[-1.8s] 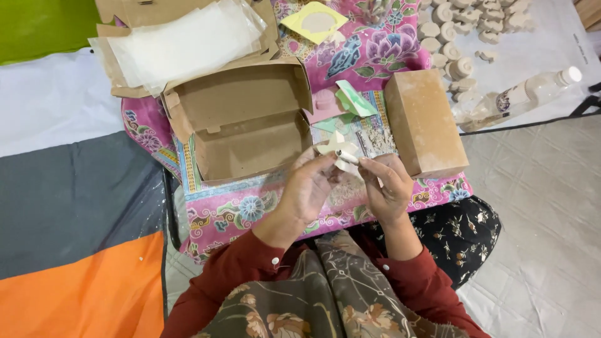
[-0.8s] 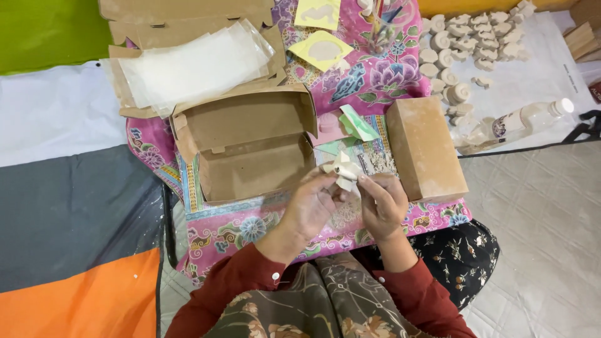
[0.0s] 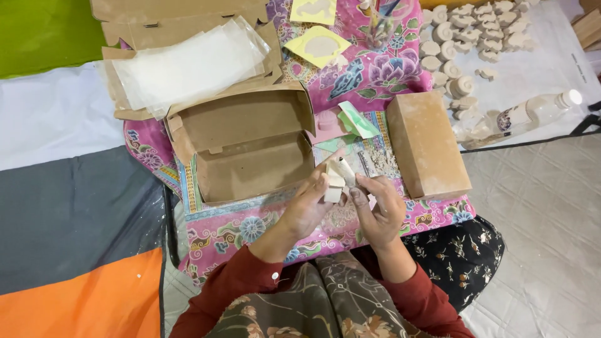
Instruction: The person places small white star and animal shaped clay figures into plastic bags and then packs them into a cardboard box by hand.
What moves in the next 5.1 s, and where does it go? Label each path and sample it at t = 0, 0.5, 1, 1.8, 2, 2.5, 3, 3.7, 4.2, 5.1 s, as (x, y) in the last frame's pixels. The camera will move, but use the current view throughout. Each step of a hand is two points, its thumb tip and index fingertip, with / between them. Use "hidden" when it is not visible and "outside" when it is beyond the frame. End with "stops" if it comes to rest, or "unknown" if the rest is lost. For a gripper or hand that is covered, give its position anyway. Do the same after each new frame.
white clay star figure: (333, 183) (318, 176) (316, 176) (337, 182) (322, 171) (335, 179) (334, 178) (328, 175) (329, 176) (337, 175)
small white sandpaper roll: (347, 173) (326, 184) (326, 185) (338, 172) (337, 179) (342, 176) (350, 175) (340, 180) (352, 174) (334, 184)
left hand: (326, 173)/(341, 155) (301, 156)/(327, 157) (308, 157)/(326, 158) (341, 201)/(348, 174) (327, 188)/(340, 159) (334, 196)/(349, 170) (324, 166)/(339, 157) (318, 166)/(337, 155) (310, 163)/(330, 156) (325, 170)/(340, 168)
right hand: (353, 188)/(357, 178) (342, 192)/(337, 189) (346, 194)/(339, 192) (352, 186)/(350, 175) (347, 193)/(346, 181) (351, 193)/(349, 181) (346, 190)/(352, 172) (340, 193)/(343, 178) (350, 187)/(353, 173) (337, 196)/(339, 181)

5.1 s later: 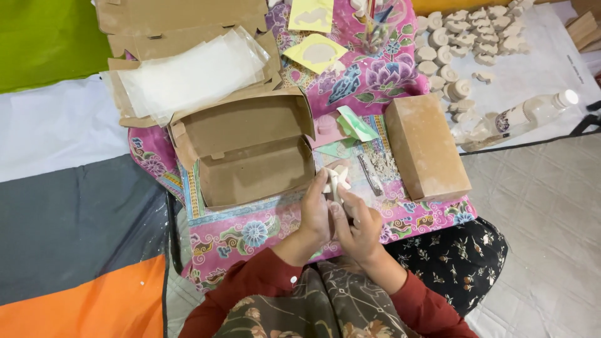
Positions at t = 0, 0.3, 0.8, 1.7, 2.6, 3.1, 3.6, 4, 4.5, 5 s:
white clay star figure: (338, 179) (336, 185) (340, 183) (331, 180) (328, 176) (332, 172) (323, 174) (321, 175) (348, 174) (363, 170)
small white sandpaper roll: (335, 189) (343, 184) (336, 194) (346, 169) (341, 167) (348, 165) (349, 175) (331, 168) (353, 175) (383, 155)
left hand: (326, 174)/(340, 173) (327, 178)/(342, 173) (325, 172)/(343, 176) (322, 167)/(336, 165) (320, 163)/(333, 156) (325, 165)/(329, 154) (299, 157)/(318, 152) (311, 158)/(326, 147) (344, 166)/(356, 157) (366, 160)/(376, 148)
right hand: (338, 200)/(339, 185) (344, 194)/(345, 178) (338, 207)/(340, 191) (347, 180)/(347, 165) (343, 180)/(344, 163) (347, 178)/(358, 149) (347, 189)/(354, 167) (332, 180)/(330, 161) (359, 184)/(360, 165) (379, 169)/(385, 147)

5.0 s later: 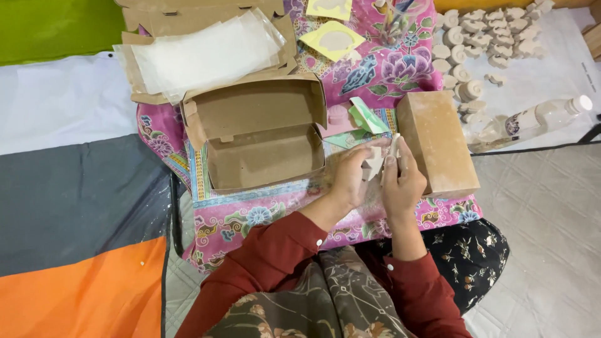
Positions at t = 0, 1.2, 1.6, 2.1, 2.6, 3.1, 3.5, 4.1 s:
white clay star figure: (373, 162) (359, 156) (365, 161) (363, 158) (363, 161) (363, 159) (363, 159) (370, 158)
small white sandpaper roll: (393, 149) (371, 156) (385, 152) (360, 158) (389, 146) (362, 163) (370, 159) (401, 141)
left hand: (376, 153)/(387, 142) (359, 142)/(371, 133) (360, 145)/(374, 136) (361, 149)/(371, 141) (359, 147)/(371, 135) (358, 148)/(371, 138) (364, 149)/(377, 135) (370, 170)/(384, 136)
right hand: (389, 163)/(397, 141) (372, 170)/(375, 151) (380, 164)/(387, 145) (362, 168)/(367, 151) (382, 159)/(389, 140) (367, 174)/(372, 157) (370, 171)/(377, 156) (399, 160)/(406, 139)

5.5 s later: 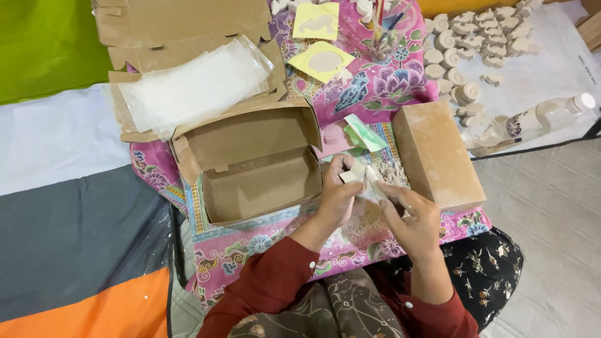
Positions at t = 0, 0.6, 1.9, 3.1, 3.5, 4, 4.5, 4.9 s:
white clay star figure: (355, 175) (364, 175) (353, 173) (355, 169) (368, 181) (368, 179) stops
small white sandpaper roll: (374, 182) (382, 167) (380, 185) (363, 206) hidden hidden hidden hidden
left hand: (367, 190)/(354, 170) (359, 179)/(359, 155) (346, 160)/(359, 156) (342, 157)/(358, 157) (366, 168)/(373, 170) (366, 174)/(381, 178) (350, 162)/(367, 159) (354, 162)/(368, 161)
right hand: (384, 198)/(381, 185) (382, 183)/(385, 167) (387, 197)/(386, 191) (375, 209)/(376, 204) (363, 187)/(367, 169) (383, 151)/(362, 145) (353, 199)/(352, 161) (374, 190)/(383, 166)

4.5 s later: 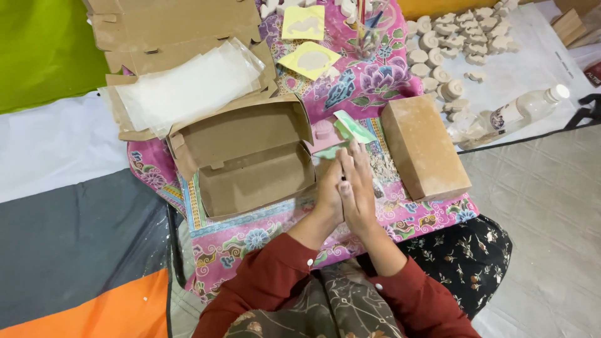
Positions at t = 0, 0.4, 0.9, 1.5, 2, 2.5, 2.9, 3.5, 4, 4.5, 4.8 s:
white clay star figure: (359, 163) (359, 162) (362, 164) (367, 174) (367, 179) (367, 181) (370, 188) (367, 186) (370, 182) (365, 174) (366, 182)
left hand: (341, 151)/(358, 148) (345, 150)/(359, 149) (358, 156)/(361, 153) (347, 155)/(357, 140) (369, 178)/(375, 165) (349, 156)/(364, 156) (359, 189)/(370, 169) (358, 167)/(369, 165) (373, 183)/(378, 160) (365, 174)/(366, 163) (361, 168)/(367, 166)
right hand: (345, 184)/(343, 148) (365, 176)/(373, 153) (356, 176)/(370, 155) (382, 173)/(366, 188) (384, 175)/(369, 188) (385, 170)/(363, 188) (382, 168)/(359, 193) (392, 169)/(355, 191) (375, 190)/(361, 193) (362, 180)/(370, 176) (359, 192)/(372, 191)

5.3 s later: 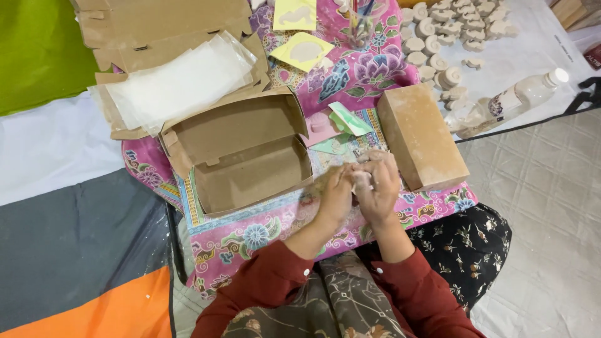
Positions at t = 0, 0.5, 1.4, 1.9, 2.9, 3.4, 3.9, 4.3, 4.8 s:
white clay star figure: (362, 178) (372, 164) (378, 165) (382, 176) (372, 175) (281, 165) (332, 182) (342, 199) (335, 170)
clear plastic bag: hidden hidden hidden (196, 79) (172, 74) (236, 139) (282, 180) (303, 203) (327, 197)
left hand: (350, 167)/(361, 170) (371, 183)/(367, 163) (304, 149)/(288, 127) (154, 105)/(114, 96) (124, 69)/(120, 62) (223, 118)/(219, 138) (279, 176)/(262, 153) (281, 176)/(285, 169) (318, 187)/(309, 181)
right hand: (351, 177)/(353, 165) (385, 147)/(370, 152) (363, 165)/(368, 157) (365, 173)/(372, 163) (361, 172)/(368, 155) (278, 177)/(268, 126) (312, 179)/(315, 175) (327, 206)/(331, 182) (331, 178)/(370, 165)

